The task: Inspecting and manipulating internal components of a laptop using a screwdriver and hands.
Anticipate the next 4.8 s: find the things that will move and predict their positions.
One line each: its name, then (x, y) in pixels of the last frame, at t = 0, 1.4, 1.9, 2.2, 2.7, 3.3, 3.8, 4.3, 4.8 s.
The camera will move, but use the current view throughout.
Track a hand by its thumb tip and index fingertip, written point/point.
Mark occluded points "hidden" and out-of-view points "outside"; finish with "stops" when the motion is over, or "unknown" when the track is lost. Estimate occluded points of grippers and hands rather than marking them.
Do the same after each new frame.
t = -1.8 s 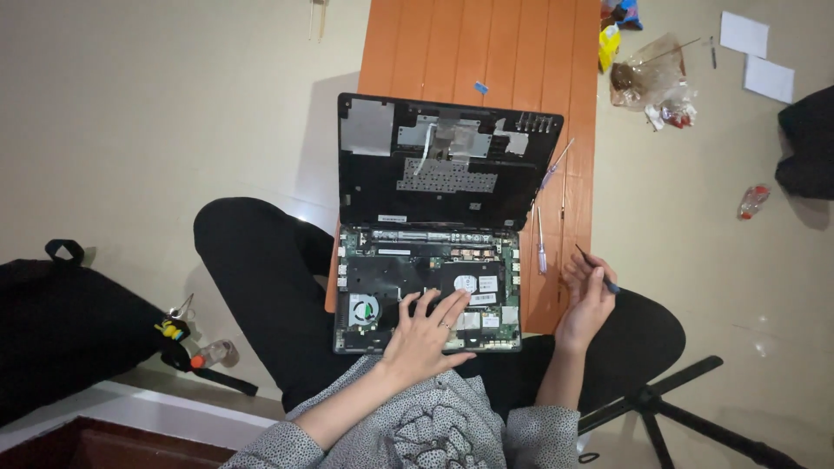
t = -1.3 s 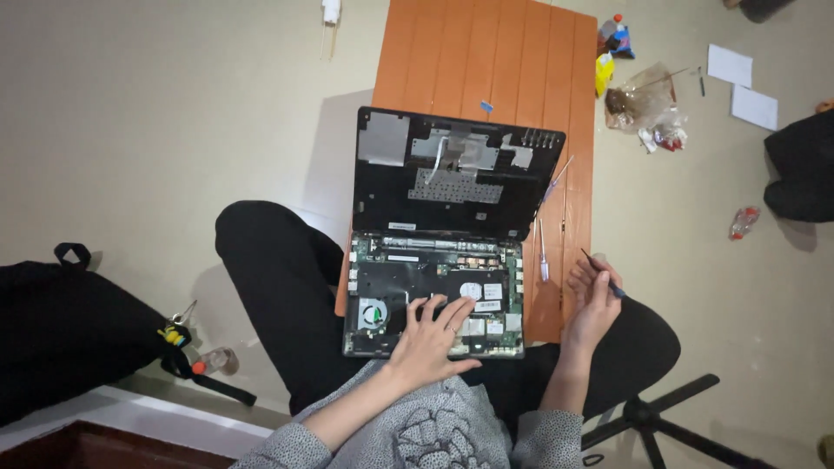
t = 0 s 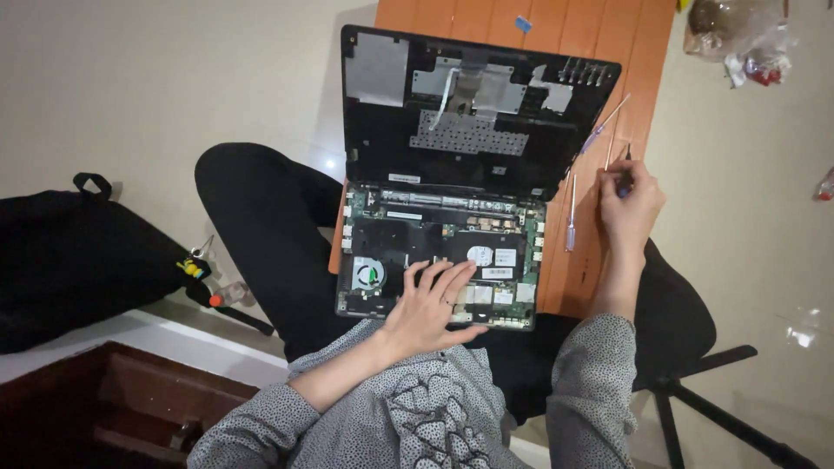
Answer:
dark blue-handled screwdriver: (625, 173) (497, 288) (495, 275) (493, 289) (495, 289) (519, 289) (514, 284) (510, 287) (498, 292)
left hand: (484, 326)/(475, 264) (460, 298)/(464, 278) (464, 296)/(471, 285) (464, 295)/(468, 292) (463, 300)/(464, 298) (454, 301)/(452, 308) (461, 306)/(457, 311) (456, 291)/(455, 289) (461, 316)/(462, 303)
right hand: (603, 179)/(610, 172) (473, 287)/(479, 289) (476, 290)/(477, 290) (473, 292)/(476, 291) (470, 295)/(478, 288) (511, 283)/(508, 275) (525, 289)/(501, 266) (520, 291)/(497, 274) (502, 298)/(485, 275)

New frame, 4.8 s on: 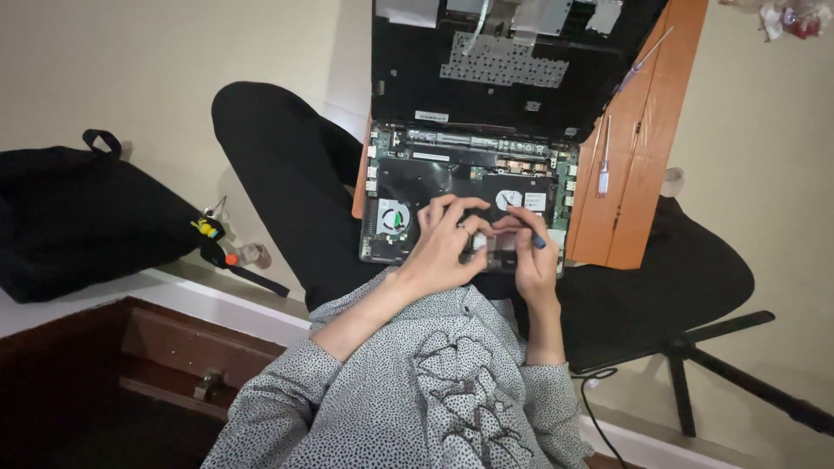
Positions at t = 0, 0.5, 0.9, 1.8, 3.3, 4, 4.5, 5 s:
dark blue-handled screwdriver: (524, 223) (532, 220) (534, 218) (536, 221) (518, 233) (484, 179) stops
left hand: (484, 249)/(486, 235) (469, 235)/(476, 229) (477, 232)/(479, 228) (478, 224)/(490, 218) (469, 230)/(470, 226) (482, 239)/(471, 214) (487, 242)/(472, 206) (458, 206)/(450, 176)
right hand: (528, 227)/(509, 208) (541, 224)/(517, 209) (542, 223)/(518, 209) (544, 225)/(519, 210) (509, 228)/(493, 227) (542, 196)/(516, 174) (612, 60)/(617, 37) (673, 14)/outside

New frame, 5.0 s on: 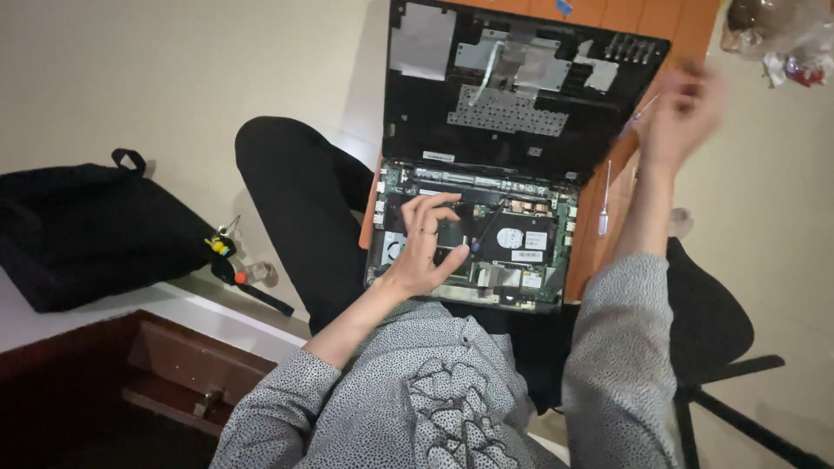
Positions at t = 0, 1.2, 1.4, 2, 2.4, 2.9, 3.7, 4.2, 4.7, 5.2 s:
small strip of clear tape: hidden hidden (479, 160) (475, 226) (470, 227) (470, 232) (464, 231) (466, 236) (497, 276) (498, 277)
left hand: (464, 248)/(457, 219) (393, 184)/(407, 192) (422, 192)/(426, 191) (469, 226)/(468, 218) (461, 225)/(463, 220) (458, 227)/(463, 222) (455, 231)/(458, 228) (456, 235)/(457, 233) (473, 275)/(468, 258) (488, 284)/(470, 262)
right hand: (669, 80)/(682, 62) (489, 163)/(491, 160) (501, 176)/(498, 169) (482, 235)/(481, 223) (483, 246)/(479, 232) (478, 248)/(474, 233) (471, 249)/(470, 229) (474, 243)/(476, 236) (513, 287)/(519, 278) (508, 287)/(514, 278)

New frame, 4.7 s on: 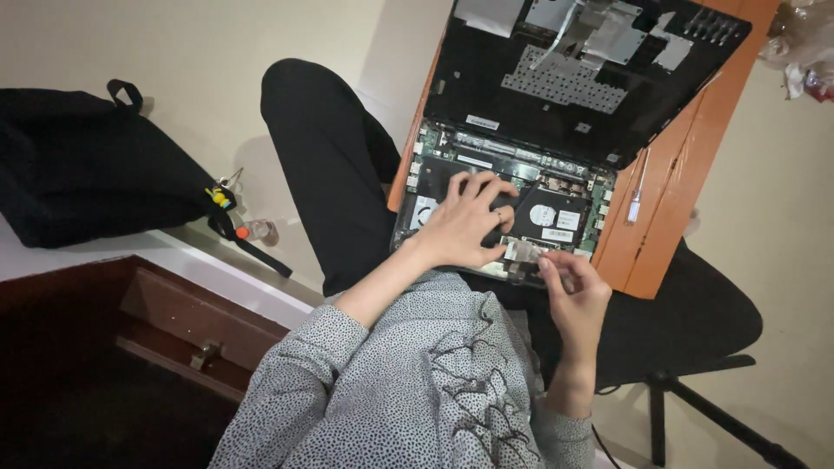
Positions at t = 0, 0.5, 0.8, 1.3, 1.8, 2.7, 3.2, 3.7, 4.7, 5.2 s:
left hand: (502, 248)/(499, 229) (516, 259)/(501, 233) (512, 278)/(526, 255) (509, 275)/(533, 266) (508, 277)/(521, 273) (471, 229)/(482, 228) (476, 228)/(488, 229) (477, 228)/(489, 228) (419, 182)/(388, 156) (424, 158)/(399, 195)
right hand: (541, 264)/(548, 256) (538, 263)/(546, 255) (551, 250)/(558, 245) (545, 252)/(540, 249) (536, 257)/(533, 259) (531, 254)/(520, 254) (524, 248)/(514, 250) (530, 248)/(518, 248) (568, 258)/(557, 247) (573, 259)/(567, 250)

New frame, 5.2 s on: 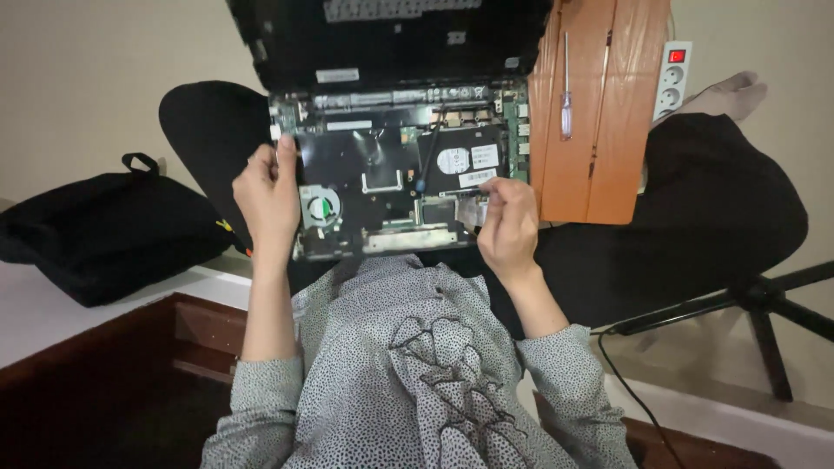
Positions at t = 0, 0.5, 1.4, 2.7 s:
dark blue-handled screwdriver: (429, 158) (464, 168) (469, 170) (479, 156)
opened black laptop: (399, 89) (405, 85) (358, 86) (358, 86)
left hand: (288, 139)/(289, 183) (301, 138)/(300, 178) (456, 255)/(478, 232) (477, 245)/(488, 219)
right hand: (497, 191)/(485, 185) (454, 197)/(455, 190) (481, 183)/(473, 172) (488, 176)/(491, 159)

